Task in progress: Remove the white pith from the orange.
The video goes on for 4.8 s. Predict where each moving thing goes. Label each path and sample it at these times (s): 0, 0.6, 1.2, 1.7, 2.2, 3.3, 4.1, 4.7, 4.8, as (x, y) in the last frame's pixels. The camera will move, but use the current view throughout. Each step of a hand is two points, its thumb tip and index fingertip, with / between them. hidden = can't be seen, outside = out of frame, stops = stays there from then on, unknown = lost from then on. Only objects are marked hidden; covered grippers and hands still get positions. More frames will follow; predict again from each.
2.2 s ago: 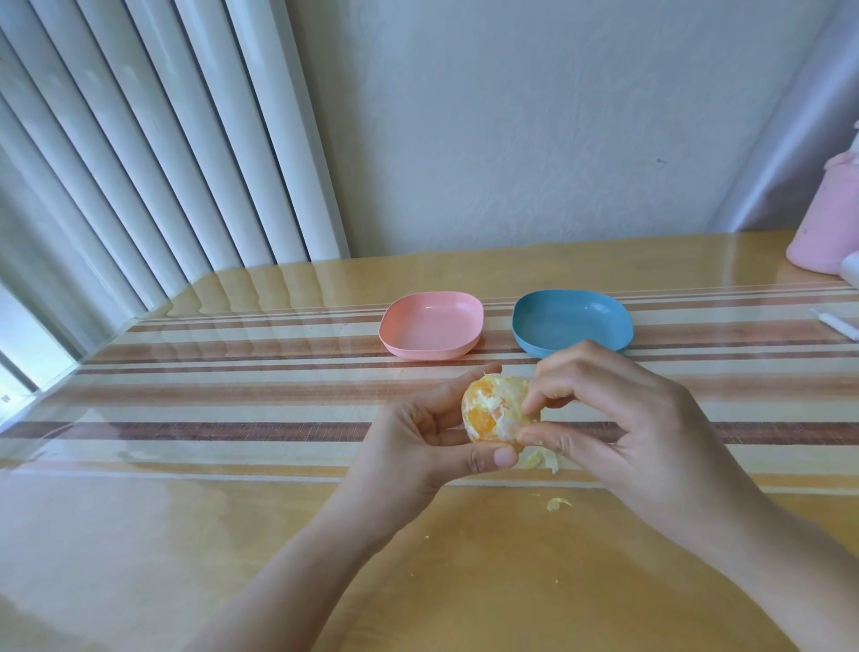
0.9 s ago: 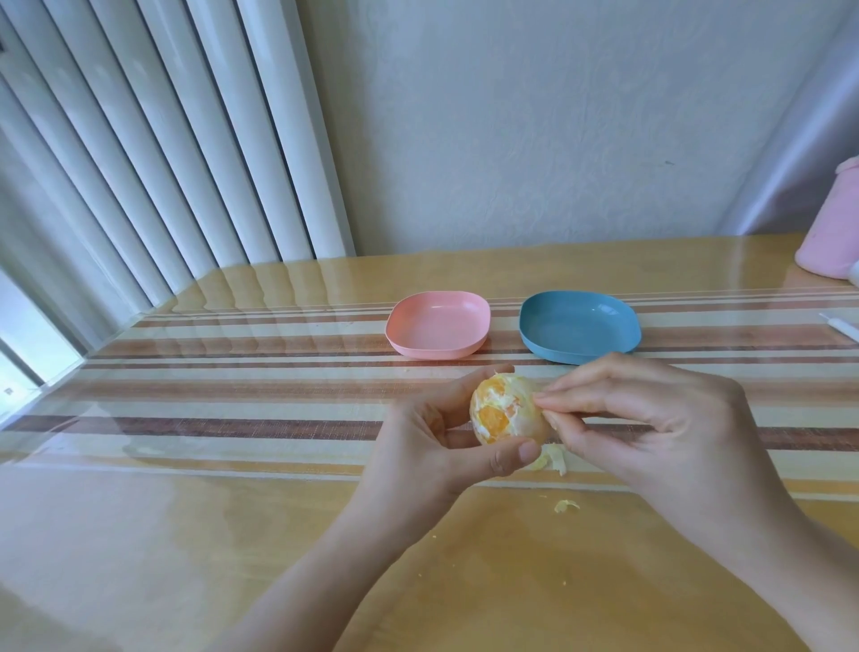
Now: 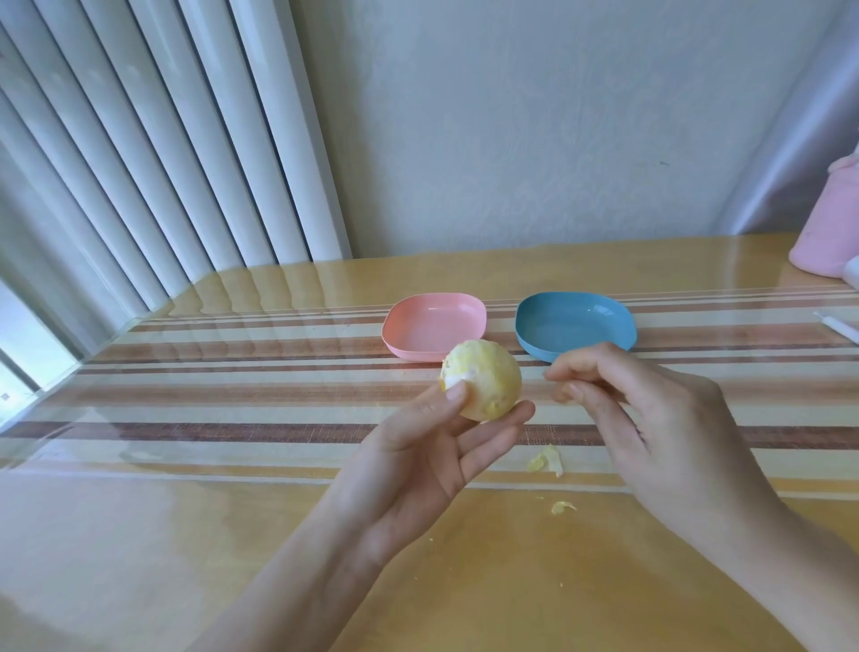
peeled orange: (481, 379) (477, 392) (494, 414) (500, 419) (506, 417) (506, 411) (517, 409) (502, 399) (501, 407)
left hand: (491, 399)/(516, 377) (490, 414)/(517, 387) (526, 461)/(501, 383) (532, 477)/(513, 382) (537, 478)/(517, 380) (543, 474)/(517, 368) (554, 475)/(530, 359) (523, 422)/(524, 376) (518, 442)/(518, 379)
right hand: (572, 378)/(551, 377) (550, 398)/(541, 401) (527, 427)/(518, 386) (543, 424)/(528, 433) (551, 428)/(541, 428) (558, 412)/(558, 412) (554, 415)/(560, 410) (582, 378)/(560, 378) (567, 387)/(551, 385)

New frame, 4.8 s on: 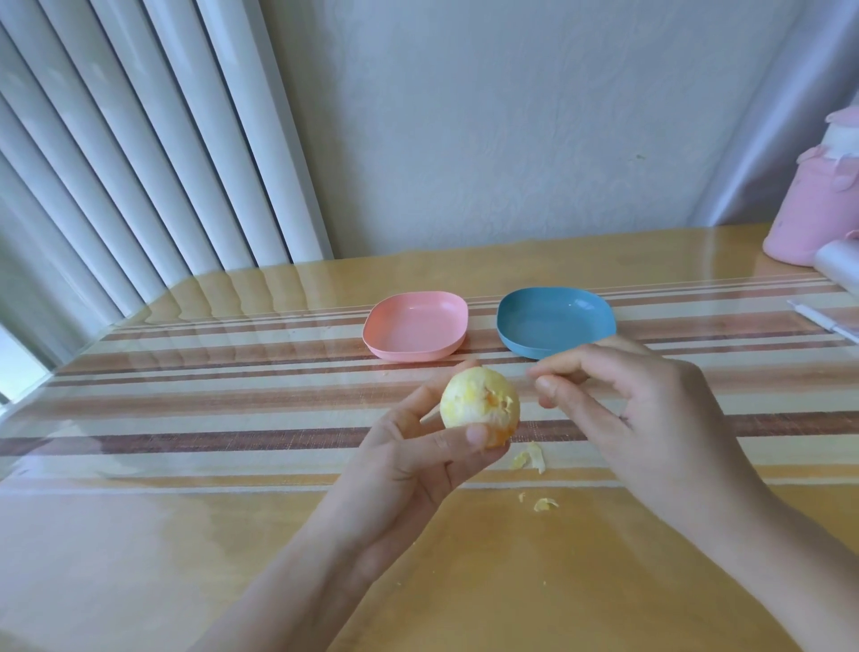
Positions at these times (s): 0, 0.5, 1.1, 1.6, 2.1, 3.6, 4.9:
peeled orange: (479, 406) (482, 421) (489, 423) (484, 420) (491, 421) (485, 422) (477, 403)
left hand: (495, 442)/(496, 377) (520, 476)/(482, 394) (538, 484)/(492, 394) (532, 480)/(486, 394) (535, 482)/(498, 391) (524, 477)/(480, 399) (499, 452)/(473, 369)
right hand: (544, 384)/(529, 382) (529, 411)/(519, 409) (548, 417)/(543, 426) (539, 400)/(535, 413) (560, 401)/(556, 416) (547, 410)/(540, 426) (513, 405)/(510, 391)

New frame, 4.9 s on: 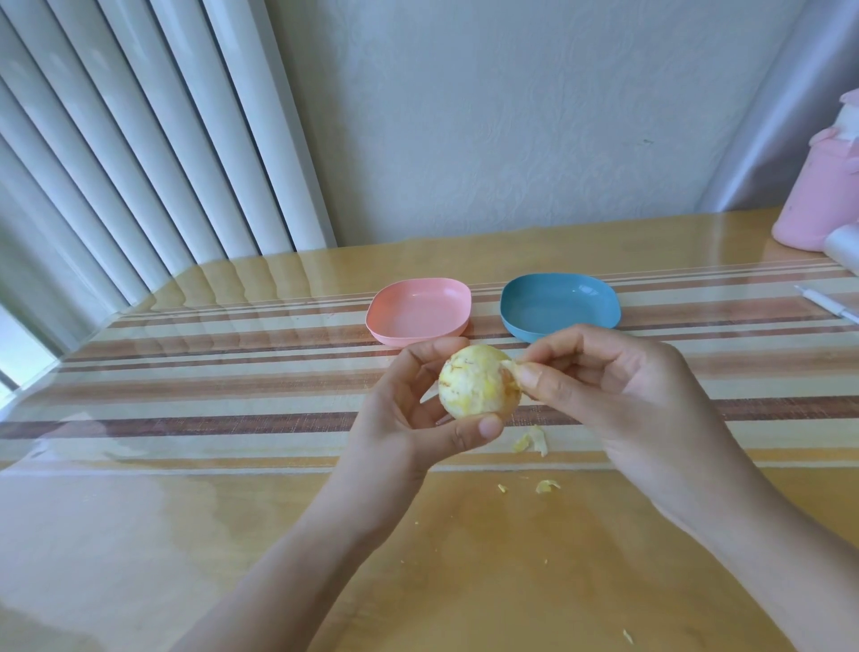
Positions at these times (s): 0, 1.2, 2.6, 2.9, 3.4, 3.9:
peeled orange: (479, 383) (504, 399) (468, 378) (467, 390) (479, 402) (472, 413)
broad yellow pith piece: (510, 367) (532, 357) hidden (542, 439) (537, 452) (537, 452)
left hand: (501, 431)/(475, 350) (531, 453)/(508, 363) (476, 409)/(477, 363) (498, 437)/(463, 364) (521, 453)/(485, 371) (516, 452)/(478, 387)
right hand: (516, 384)/(513, 371) (539, 343)/(530, 354) (512, 396)/(500, 412) (522, 415)/(503, 414) (511, 387)/(514, 384) (513, 413)/(498, 397)

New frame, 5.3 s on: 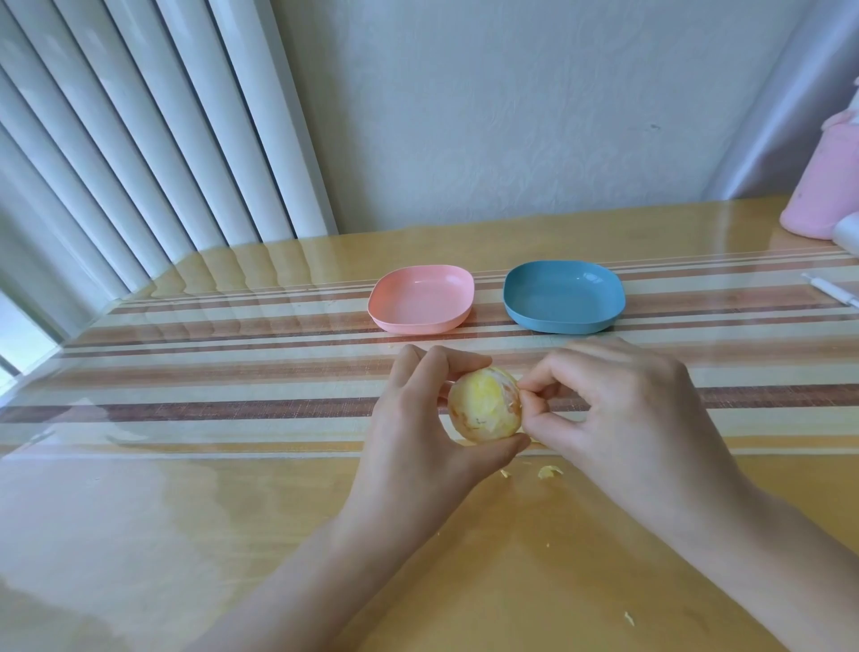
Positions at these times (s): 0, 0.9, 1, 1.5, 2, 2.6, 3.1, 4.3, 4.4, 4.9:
peeled orange: (485, 405) (493, 391) (497, 393) (532, 411) (488, 369) (473, 366) (473, 370) (484, 395) (481, 396) (491, 401)
narrow yellow pith strip: hidden hidden hidden (530, 359) (529, 372) (528, 388) (502, 411) stops
left hand: (530, 443)/(493, 372) (535, 444)/(492, 350) (534, 448)/(486, 366) (554, 465)/(510, 371) (503, 399)/(481, 342) (466, 371)/(493, 343) (477, 396)/(485, 325) (480, 357)/(526, 377) (475, 354)/(526, 375) (484, 358)/(526, 392)
right hand: (546, 391)/(541, 403) (517, 374)/(503, 359) (513, 365)/(510, 364) (539, 348)/(539, 355) (560, 378)/(548, 389) (528, 370)/(513, 364) (519, 382)/(514, 356) (520, 411)/(507, 366) (521, 401)/(503, 364) (526, 362)/(521, 376)

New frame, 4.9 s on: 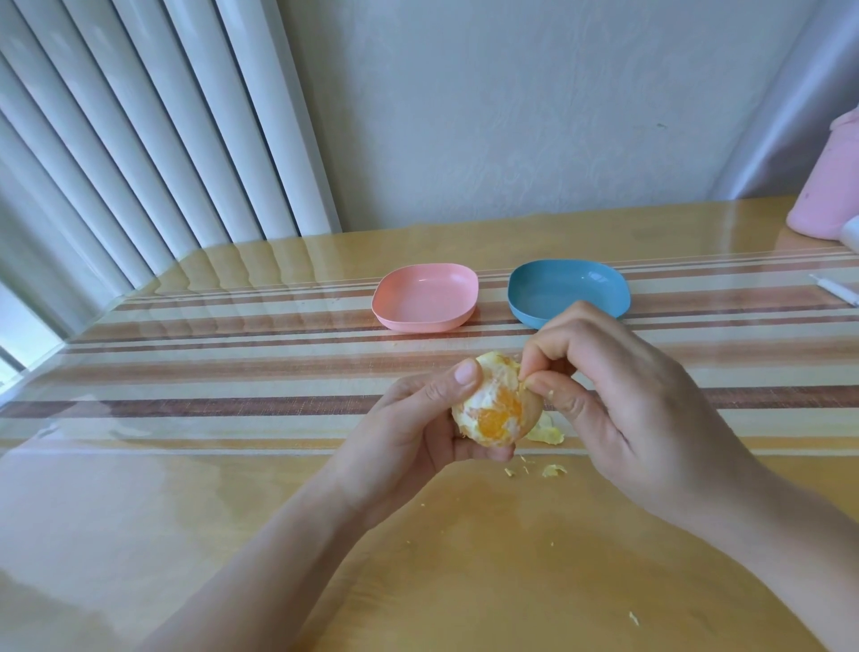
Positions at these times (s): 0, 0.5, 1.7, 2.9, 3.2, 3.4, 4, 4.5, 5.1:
peeled orange: (497, 399) (476, 363) (502, 385) (462, 369) (467, 370) (470, 372) (469, 366) (474, 360) (479, 373)
thin white pith piece: hidden hidden (527, 361) (545, 403) (548, 389) (546, 401) (543, 371) hidden hidden
left hand: (491, 356)/(531, 391) (483, 368)/(495, 332) (534, 436)/(494, 356) (454, 395)/(485, 343) (469, 429)/(488, 334) (469, 435)/(487, 334) (474, 424)/(487, 329) (486, 400)/(488, 340) (508, 425)/(473, 342)
right hand: (533, 361)/(527, 374) (524, 368)/(539, 354) (551, 365)/(594, 354) (561, 360)/(532, 371) (553, 353)/(539, 381) (540, 370)/(545, 394) (549, 402)/(558, 389) (522, 362)/(524, 346) (517, 376)/(514, 365)

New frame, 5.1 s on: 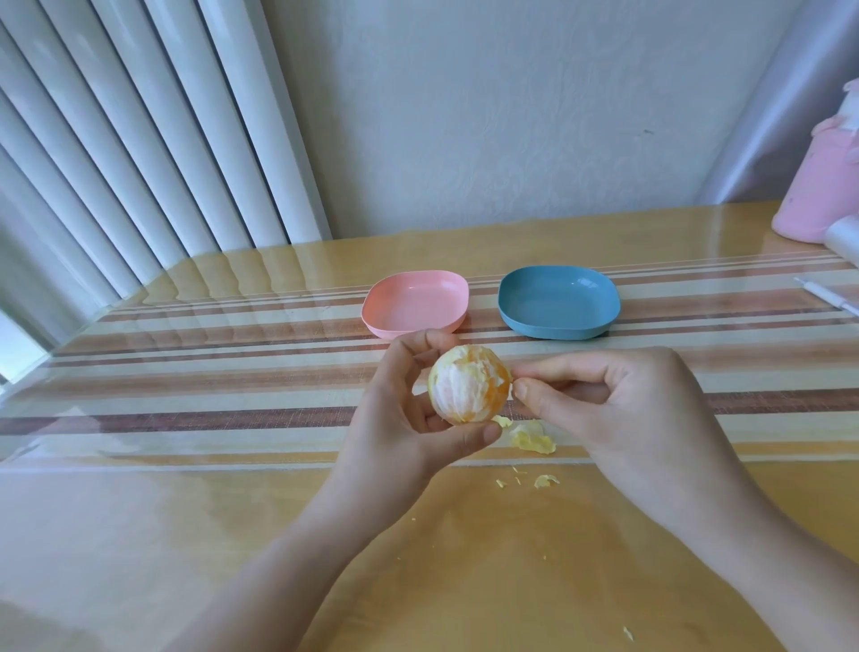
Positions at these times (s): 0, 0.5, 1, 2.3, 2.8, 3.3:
peeled orange: (468, 384) (479, 395) (483, 383) (479, 388) (484, 390) (459, 362)
left hand: (498, 437)/(462, 353) (517, 448)/(475, 362) (502, 438)/(484, 353) (526, 443)/(475, 358) (521, 440)/(489, 357) (487, 405)/(474, 326)
right hand: (506, 387)/(502, 376) (524, 410)/(526, 410) (524, 405)/(529, 407) (515, 355)/(508, 366) (526, 347)/(522, 358) (535, 377)/(563, 379)

